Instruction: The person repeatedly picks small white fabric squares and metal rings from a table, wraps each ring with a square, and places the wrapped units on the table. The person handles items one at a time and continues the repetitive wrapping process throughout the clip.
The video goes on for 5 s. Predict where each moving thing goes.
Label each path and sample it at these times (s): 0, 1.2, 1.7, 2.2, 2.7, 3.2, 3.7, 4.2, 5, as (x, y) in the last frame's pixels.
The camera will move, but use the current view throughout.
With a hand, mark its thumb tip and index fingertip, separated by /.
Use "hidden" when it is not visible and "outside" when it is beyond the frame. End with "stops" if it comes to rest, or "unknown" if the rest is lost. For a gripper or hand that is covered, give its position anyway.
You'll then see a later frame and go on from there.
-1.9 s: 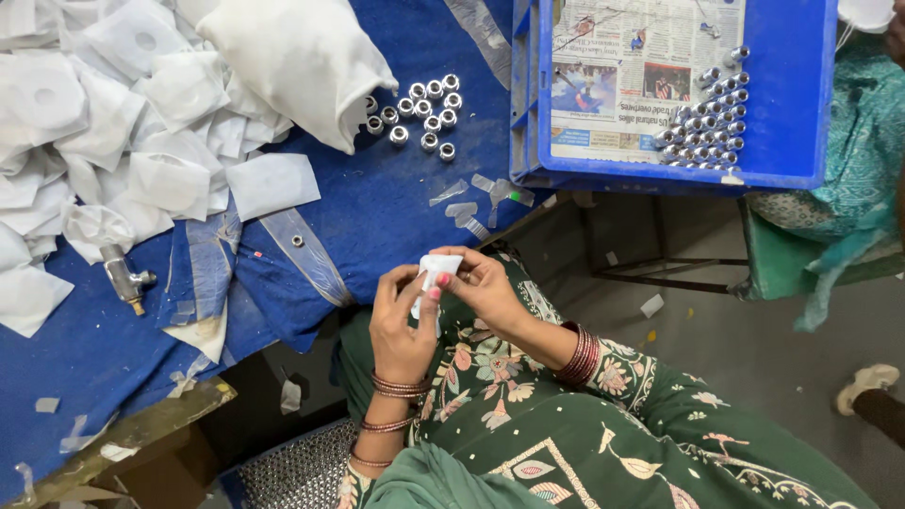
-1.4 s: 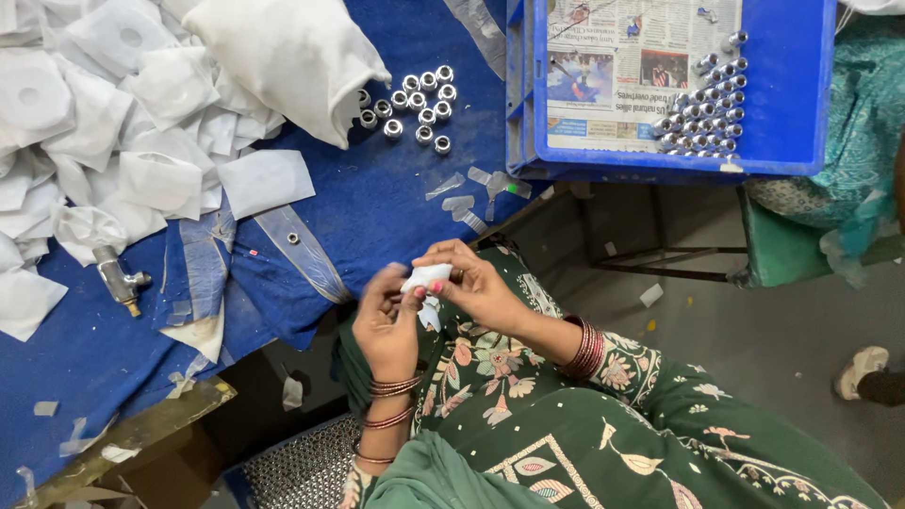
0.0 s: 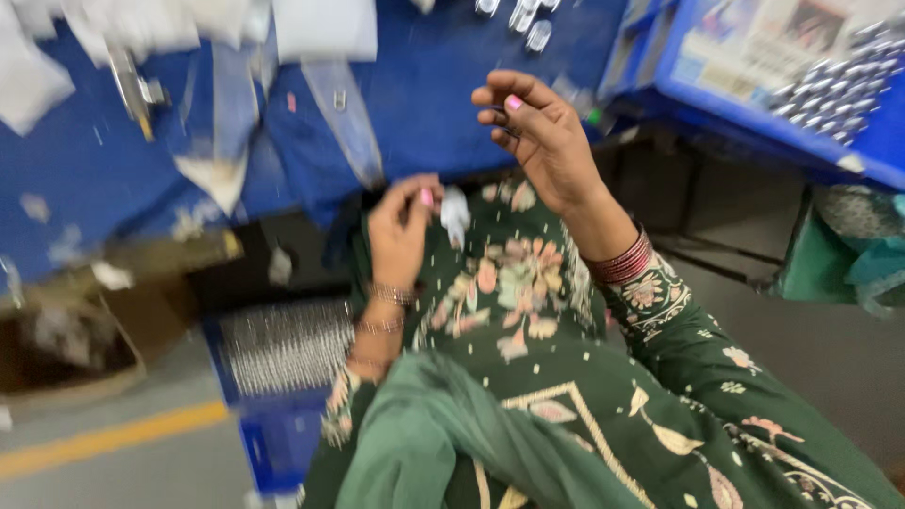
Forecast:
white fabric square: hidden (485, 198) (469, 178) (489, 109) (499, 127) (499, 122) (499, 120) (515, 110) (471, 128)
shiny metal ring: (539, 37) hidden hidden hidden (517, 36) (480, 98) (478, 89) (445, 108) (481, 154)
left hand: (426, 191)/(434, 181) (477, 226)/(471, 222) (481, 201)/(471, 191) (489, 130)/(485, 127) (509, 47)/(512, 38) (481, 98)/(480, 88) (468, 100)/(477, 71) (446, 124)/(477, 118) (483, 163)/(475, 158)
right hand: (517, 97)/(501, 68) (506, 190)/(503, 185) (492, 171)/(501, 163) (493, 140)/(517, 113) (518, 153)/(502, 131) (511, 151)/(502, 84) (510, 143)/(508, 89) (532, 138)/(521, 85) (506, 145)/(491, 122)

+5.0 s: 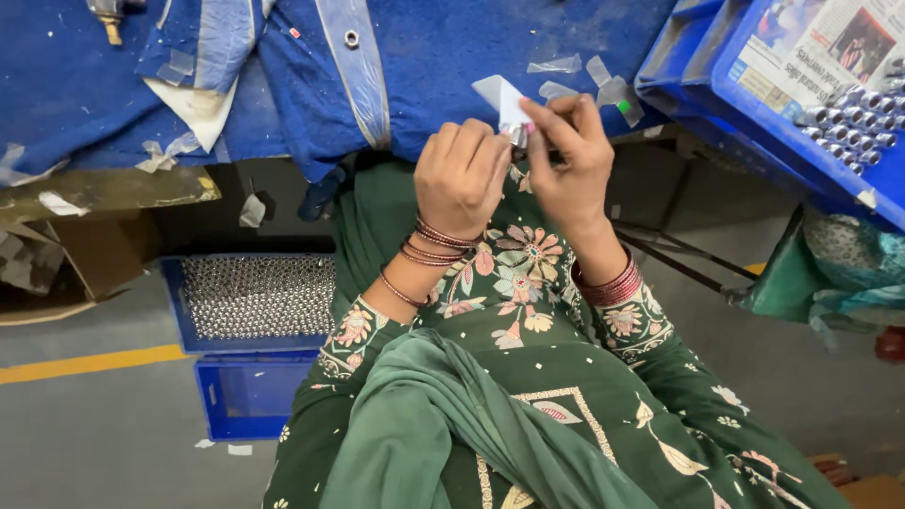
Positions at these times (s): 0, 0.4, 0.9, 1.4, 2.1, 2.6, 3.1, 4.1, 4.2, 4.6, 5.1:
white fabric square: (505, 105) (515, 111) (487, 158) (497, 190) (515, 160) (517, 161) (525, 157) hidden hidden hidden hidden
left hand: (512, 145)/(506, 139) (491, 147)/(486, 134) (475, 173)/(482, 128) (499, 178)/(509, 158) (502, 186)/(511, 159) (496, 170)/(497, 147) (496, 182)/(501, 164) (452, 183)/(460, 168) (440, 174)/(450, 161) (435, 172)/(443, 165) (444, 196)/(453, 168)
right hand: (535, 128)/(526, 102) (510, 158)/(499, 123) (505, 175)/(499, 150) (519, 160)/(481, 140) (528, 167)/(524, 131) (524, 170)/(524, 132) (536, 167)/(530, 126) unknown

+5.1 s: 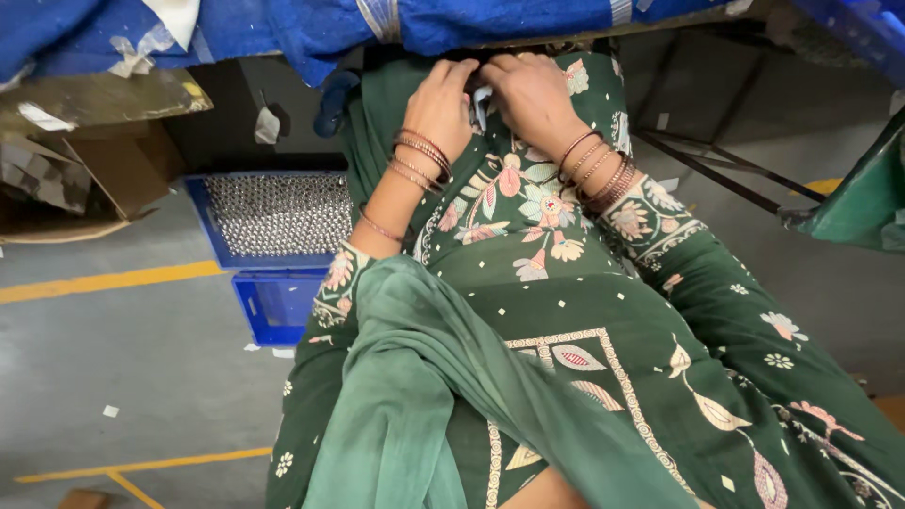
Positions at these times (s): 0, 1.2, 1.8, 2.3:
bunch of white fabric squares: hidden (479, 70) (411, 58) hidden
white fabric square: hidden (487, 127) (526, 43) (557, 52)
left hand: (466, 95)/(477, 59) (468, 53)/(465, 42) (408, 42)/outside (484, 44)/(499, 45)
right hand: (500, 93)/(484, 75) (483, 128)/(483, 91) (553, 55)/(546, 36) (589, 44)/(576, 35)

